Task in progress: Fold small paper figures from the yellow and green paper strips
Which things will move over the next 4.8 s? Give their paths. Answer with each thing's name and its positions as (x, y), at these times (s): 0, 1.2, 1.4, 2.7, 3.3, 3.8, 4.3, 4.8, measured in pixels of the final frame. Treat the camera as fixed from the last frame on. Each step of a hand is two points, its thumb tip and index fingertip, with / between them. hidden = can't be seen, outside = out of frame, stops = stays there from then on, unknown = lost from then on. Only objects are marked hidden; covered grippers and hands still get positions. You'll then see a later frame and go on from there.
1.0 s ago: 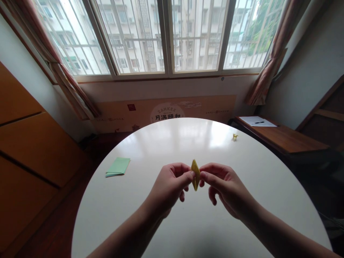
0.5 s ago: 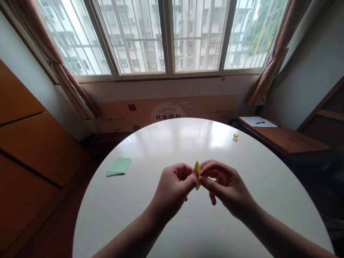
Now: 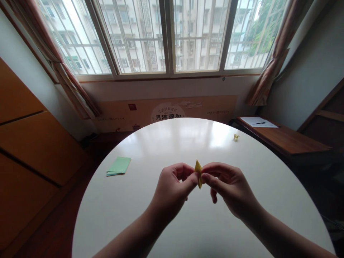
yellow folded paper piece: (199, 173) (199, 173) (201, 172) (199, 169) (196, 172) (200, 171) (198, 169) (200, 163)
left hand: (202, 175)/(199, 180) (205, 178)/(205, 175) (202, 173)/(205, 174) (204, 174)/(202, 174) (204, 173)/(201, 181) (202, 174)/(201, 177) (201, 174)/(201, 176) (200, 171)/(200, 170)
right hand: (201, 180)/(200, 173) (202, 179)/(201, 173) (203, 177)/(202, 171) (201, 175)/(197, 174) (196, 179)/(194, 187) (199, 174)/(199, 184) (198, 173)/(197, 179) (199, 172)/(199, 170)

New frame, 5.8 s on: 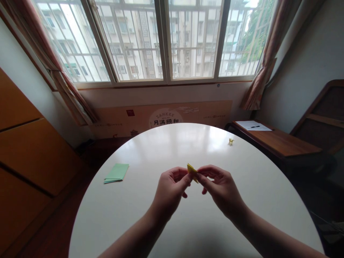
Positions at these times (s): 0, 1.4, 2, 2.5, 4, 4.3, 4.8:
yellow folded paper piece: (192, 171) (194, 176) (193, 179) (190, 178) (191, 182) (191, 179) (190, 179)
left hand: (198, 175)/(196, 176) (195, 175)/(199, 180) (195, 179)/(197, 184) (191, 172)/(192, 181) (193, 176)/(193, 184) (194, 172)/(194, 179) (193, 177)/(194, 181)
right hand: (194, 177)/(194, 175) (196, 178)/(195, 177) (193, 185)/(195, 181) (196, 175)/(192, 183) (191, 181)/(189, 190) (193, 179)/(192, 190) (192, 180)/(190, 189)

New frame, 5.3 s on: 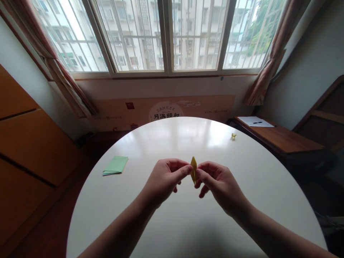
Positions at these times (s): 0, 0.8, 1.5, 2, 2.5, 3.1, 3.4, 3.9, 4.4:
left hand: (194, 168)/(194, 172) (197, 170)/(196, 175) (197, 172)/(196, 177) (198, 173)/(196, 176) (197, 171)/(194, 175) (196, 169)/(197, 174) (197, 170)/(196, 177) (198, 174)/(197, 183) (195, 177)/(194, 185)
right hand: (194, 170)/(193, 176) (195, 169)/(193, 171) (196, 171)/(195, 176) (196, 172)/(195, 176) (195, 172)/(189, 173) (197, 170)/(194, 174) (197, 171)/(193, 174) (196, 170)/(196, 176) (196, 173)/(199, 178)

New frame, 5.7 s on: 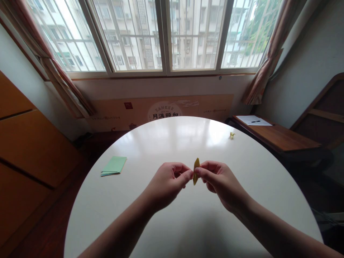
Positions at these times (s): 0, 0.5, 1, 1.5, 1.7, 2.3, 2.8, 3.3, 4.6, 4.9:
left hand: (194, 172)/(194, 181) (193, 172)/(193, 180) (194, 168)/(193, 175) (193, 165)/(191, 172) (195, 166)/(194, 173) (197, 172)/(194, 173) (193, 174)/(194, 173) (194, 172)/(190, 171) (194, 172)/(194, 174) (196, 172)/(194, 175)
right hand: (194, 168)/(197, 177) (193, 169)/(194, 175) (189, 175)/(189, 179) (191, 169)/(191, 175) (195, 167)/(193, 172) (198, 171)/(195, 169) (198, 177)/(197, 171) (197, 176)/(195, 171) (198, 171)/(195, 171) (199, 171)/(194, 171)

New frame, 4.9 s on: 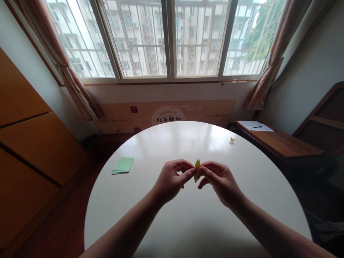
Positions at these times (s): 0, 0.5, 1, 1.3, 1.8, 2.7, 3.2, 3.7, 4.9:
right hand: (200, 170)/(196, 170) (200, 170)/(198, 173) (198, 172)/(197, 174) (198, 171)/(197, 174) (198, 173)/(198, 172) (198, 172)/(198, 166) (194, 176)/(194, 172) (195, 174)/(198, 169) (195, 172)/(193, 171)

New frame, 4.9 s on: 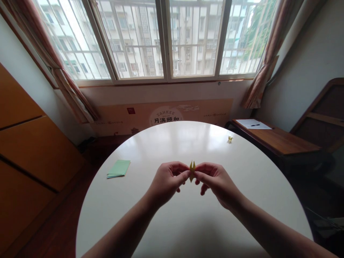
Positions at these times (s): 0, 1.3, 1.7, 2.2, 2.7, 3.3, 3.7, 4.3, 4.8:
yellow folded paper piece: (192, 171) (191, 170) (193, 173) (193, 177) (192, 181) (193, 181) (191, 181) (190, 177) (191, 176)
left hand: (193, 173)/(193, 175) (193, 170)/(192, 172) (194, 172)/(194, 174) (195, 173)/(193, 177) (191, 173)/(192, 176) (189, 166)/(190, 171) (191, 175)/(191, 178) stops
right hand: (192, 174)/(190, 173) (190, 178)/(190, 175) (192, 175)/(193, 180) (190, 180)/(192, 184) (190, 181)/(194, 188) (192, 180)/(197, 187) (188, 181)/(193, 187) (187, 181)/(191, 184) (190, 177)/(190, 181)

